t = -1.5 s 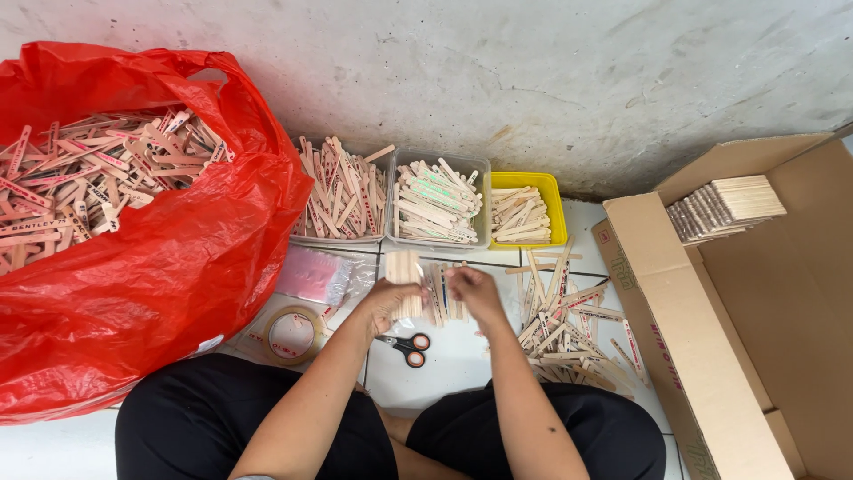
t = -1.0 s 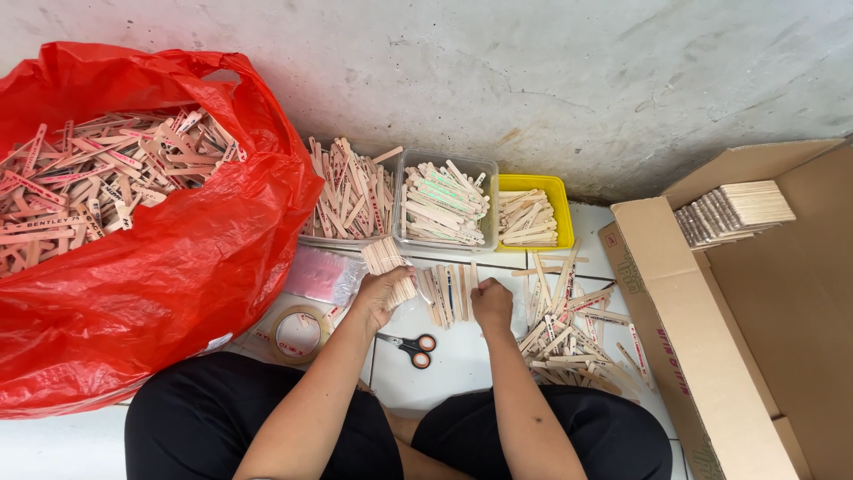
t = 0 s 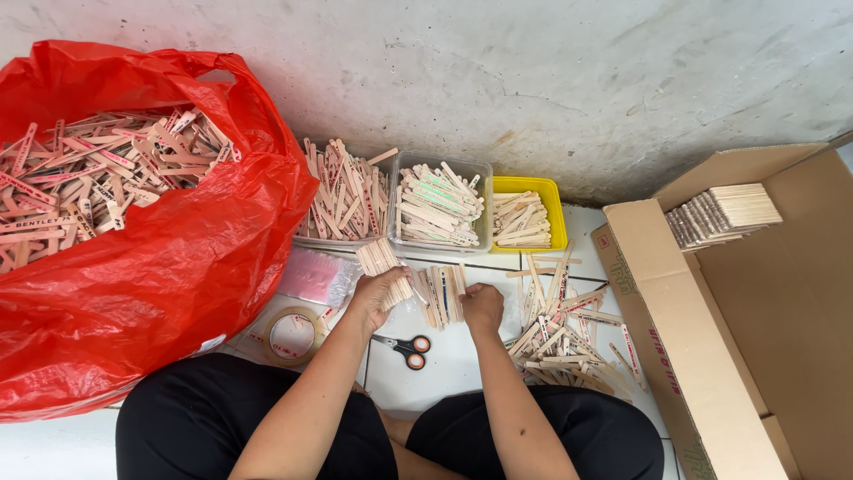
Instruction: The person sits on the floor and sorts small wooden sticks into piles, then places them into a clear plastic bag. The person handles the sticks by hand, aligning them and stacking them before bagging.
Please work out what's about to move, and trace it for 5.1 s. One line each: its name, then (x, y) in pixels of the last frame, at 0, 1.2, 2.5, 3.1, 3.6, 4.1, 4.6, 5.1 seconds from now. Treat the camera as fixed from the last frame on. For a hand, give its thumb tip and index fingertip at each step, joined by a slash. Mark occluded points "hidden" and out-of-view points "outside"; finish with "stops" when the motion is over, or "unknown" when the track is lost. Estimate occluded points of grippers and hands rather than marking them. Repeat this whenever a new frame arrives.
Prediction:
bunch of printed wooden sticks: (454, 291) (456, 280) (447, 284) (444, 287) (453, 279) (428, 298) (425, 304) (433, 290)
left hand: (415, 271)/(404, 269) (413, 271)/(404, 271) (415, 270)/(404, 270) (413, 268)/(403, 269) (413, 265)/(404, 263) (392, 257)/(384, 258) (393, 257)/(382, 252) (410, 265)/(396, 256)
right hand: (464, 298)/(468, 293) (459, 293)/(465, 288) (455, 295)/(456, 287) (448, 303)/(453, 292) (464, 292)/(465, 284) (445, 313)/(442, 310) (441, 318)/(437, 318) (445, 304)/(444, 299)

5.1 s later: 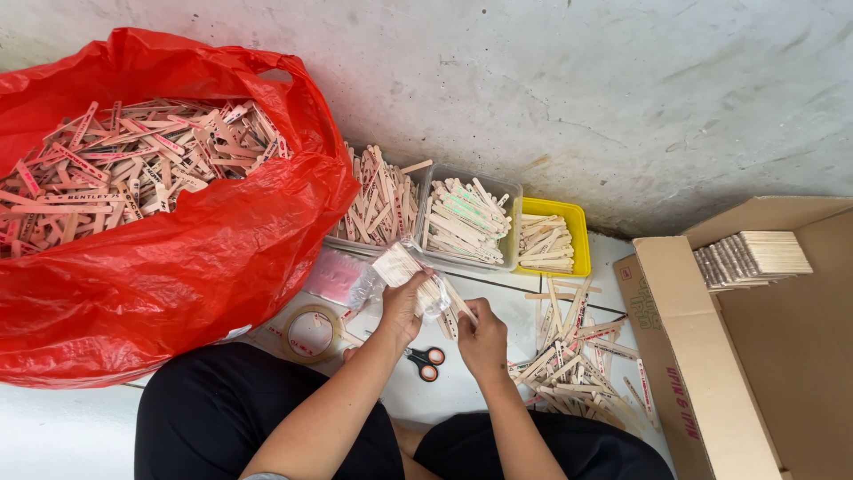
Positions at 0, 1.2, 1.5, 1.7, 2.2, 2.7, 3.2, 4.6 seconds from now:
small bunch of printed wooden sticks: (449, 320) (448, 308) (444, 302) (443, 301) (450, 298) (452, 293) stops
left hand: (434, 273)/(420, 263) (433, 270)/(420, 259) (429, 265)/(416, 258) (429, 261)/(416, 256) stops
right hand: (465, 315)/(464, 310) (453, 313)/(462, 305) (447, 317)/(449, 307) (448, 318)/(449, 309) (443, 316)/(449, 305) (453, 312)/(453, 295) (457, 311)/(459, 301) (448, 313)/(451, 305)

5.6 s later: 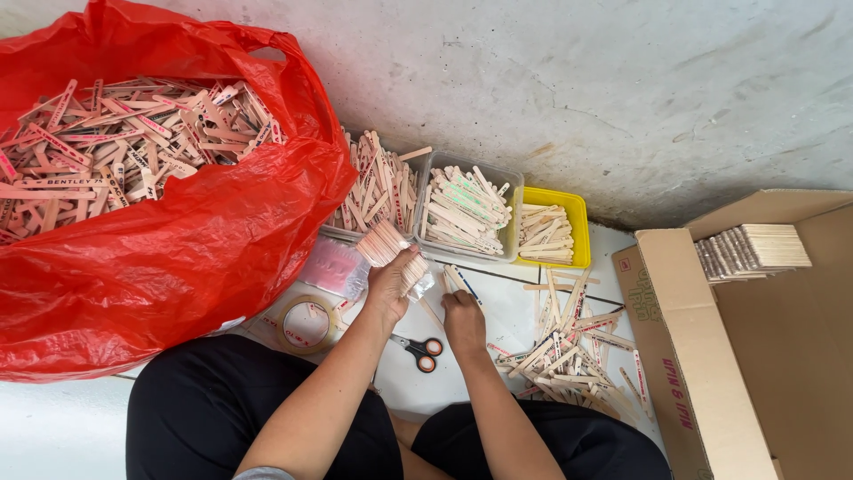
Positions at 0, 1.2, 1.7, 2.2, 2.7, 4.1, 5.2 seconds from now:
right hand: (446, 303)/(446, 299) (450, 304)/(445, 300) (452, 308)/(452, 306) (459, 306)/(453, 299) (453, 303)/(447, 300) (459, 293)/(455, 283) (447, 296)/(439, 286)

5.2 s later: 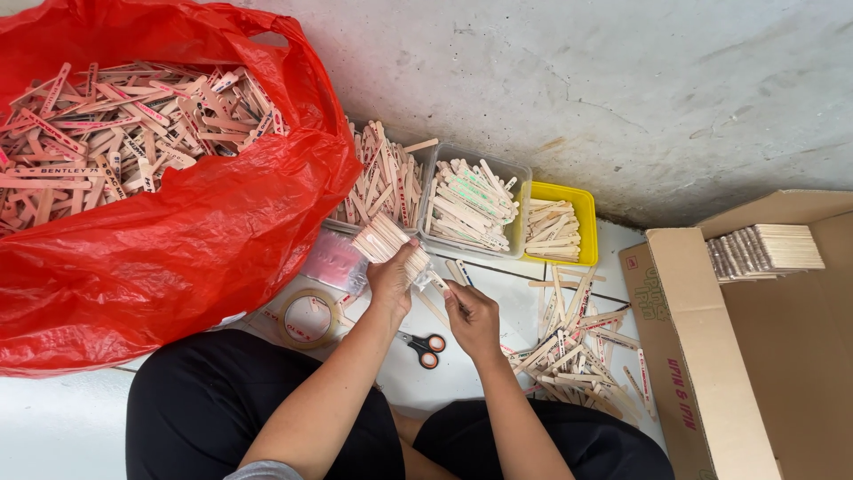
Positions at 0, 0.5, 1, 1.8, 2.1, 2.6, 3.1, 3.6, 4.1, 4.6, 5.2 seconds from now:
clear plastic bag of wooden sticks: (392, 249) (402, 249) (449, 286) (404, 244) (404, 244) (398, 236) (367, 252) (375, 246) (372, 250) (375, 250) (393, 241)
single wooden stick with green print: hidden hidden hidden hidden hidden hidden hidden hidden hidden (476, 223) (487, 247)
left hand: (419, 236)/(399, 236) (430, 245)/(408, 239) (486, 292)/(465, 278) (404, 234)/(402, 233) (404, 234)/(403, 232) (389, 225)/(398, 225) (358, 240)/(371, 242) (365, 234)/(377, 238) (363, 243)/(373, 245) (367, 242)/(377, 243) (382, 236)/(394, 237)
right hand: (450, 292)/(442, 281) (458, 284)/(458, 271) (477, 299)/(511, 259) (473, 291)/(475, 285) (477, 289)/(479, 284) (468, 292)/(467, 279) (395, 197)/(400, 185) (459, 200)/(463, 194) (493, 189)/(501, 195) (471, 237)/(478, 223) (484, 254)/(484, 245)

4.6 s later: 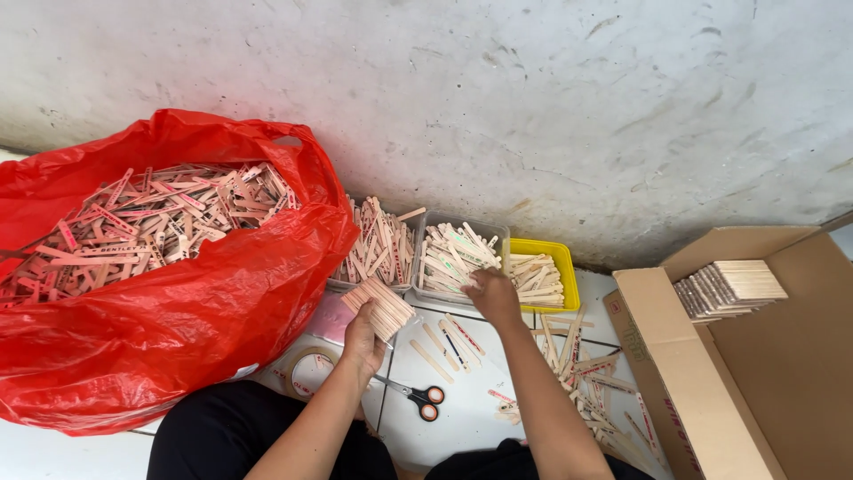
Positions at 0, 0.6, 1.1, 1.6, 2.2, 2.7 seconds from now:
clear plastic bag of wooden sticks: (378, 307) (393, 297) (390, 299) (406, 310) (416, 313) (388, 308)
single wooden stick with green print: (468, 277) (476, 296) (447, 336) (436, 353) (458, 336) (452, 333)
left hand: (371, 299)/(379, 301) (383, 293)/(394, 294) (381, 295)/(392, 291) (403, 313)/(406, 307) (426, 329)/(425, 323) (402, 307)/(397, 302)
right hand: (464, 291)/(470, 278) (474, 302)/(474, 295) (459, 346)/(459, 338) (428, 353)/(427, 344) (426, 343)/(441, 349) (456, 343)/(457, 325)

